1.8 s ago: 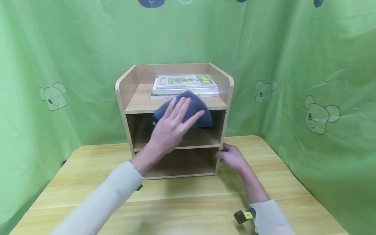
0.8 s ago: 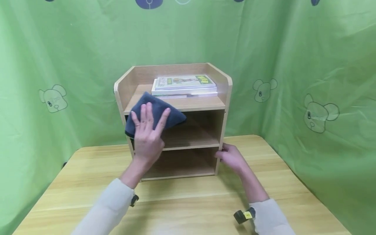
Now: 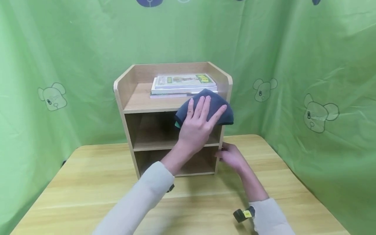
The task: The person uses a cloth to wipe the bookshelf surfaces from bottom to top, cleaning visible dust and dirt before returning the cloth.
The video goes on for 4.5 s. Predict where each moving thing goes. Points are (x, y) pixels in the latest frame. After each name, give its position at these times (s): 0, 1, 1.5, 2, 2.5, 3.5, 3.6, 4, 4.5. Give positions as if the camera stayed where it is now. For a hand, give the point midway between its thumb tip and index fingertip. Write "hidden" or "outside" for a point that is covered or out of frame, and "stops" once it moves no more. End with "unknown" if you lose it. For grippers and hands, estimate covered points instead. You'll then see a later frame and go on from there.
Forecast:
dark blue and green cloth: (205, 110) (138, 114) (164, 114) (206, 110) (185, 126) (151, 152) (161, 150) (191, 146) (199, 145)
left hand: (225, 113) (153, 119) (180, 118) (226, 114) (202, 132) (169, 156) (178, 154) (214, 151) (223, 151)

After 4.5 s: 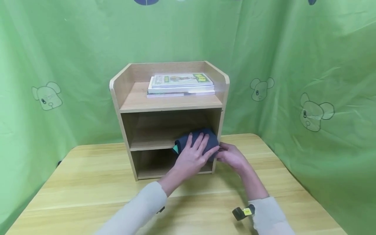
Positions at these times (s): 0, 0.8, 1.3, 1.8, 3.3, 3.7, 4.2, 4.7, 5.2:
dark blue and green cloth: (197, 144) (140, 149) (156, 149) (199, 144) (154, 176) (144, 188) (150, 187) (200, 182) (197, 182)
left hand: (220, 151) (165, 154) (181, 152) (221, 149) (161, 172) (156, 184) (161, 179) (208, 179) (203, 177)

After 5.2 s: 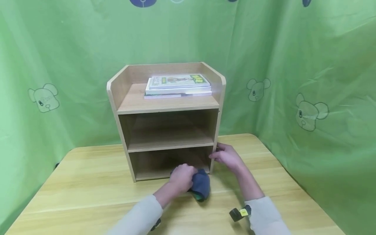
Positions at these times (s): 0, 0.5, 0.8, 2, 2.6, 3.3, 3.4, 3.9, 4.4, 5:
dark blue and green cloth: (195, 182) (150, 188) (153, 187) (178, 186) (174, 189) stops
left hand: (200, 178) (158, 181) (160, 182) (185, 180) (182, 186) (171, 153) (158, 140) (132, 131) (142, 142) (143, 144)

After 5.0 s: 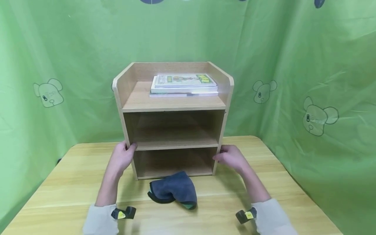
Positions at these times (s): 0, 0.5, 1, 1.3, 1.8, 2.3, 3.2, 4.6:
dark blue and green cloth: (173, 189) (173, 189) (170, 189) (169, 188) (178, 172) (213, 90) (223, 70) (216, 72)
right hand: (223, 155) (201, 169) (175, 185) (179, 187) (188, 169) (225, 92) (236, 73) (225, 68)

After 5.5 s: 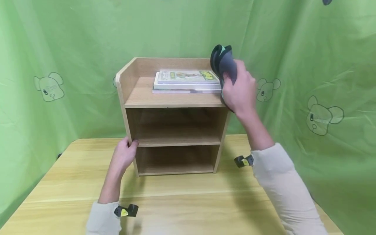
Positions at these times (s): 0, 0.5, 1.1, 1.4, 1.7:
dark blue and green cloth: (225, 70) (234, 96) (237, 86) (228, 64) hidden
right hand: (237, 68) (245, 93) (248, 83) (240, 62) unknown

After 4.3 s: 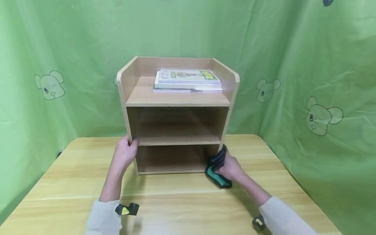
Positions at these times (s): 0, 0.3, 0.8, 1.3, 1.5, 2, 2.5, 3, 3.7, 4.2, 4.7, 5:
dark blue and green cloth: (217, 168) (218, 169) (220, 162) (235, 114) (240, 97) (237, 103) (219, 158) (218, 169) (230, 152) (227, 153) (223, 168) (224, 162)
right hand: (227, 162) (229, 164) (228, 155) (242, 112) (247, 93) (245, 100) (227, 152) (227, 166) (236, 145) (236, 142) (228, 157) (231, 152)

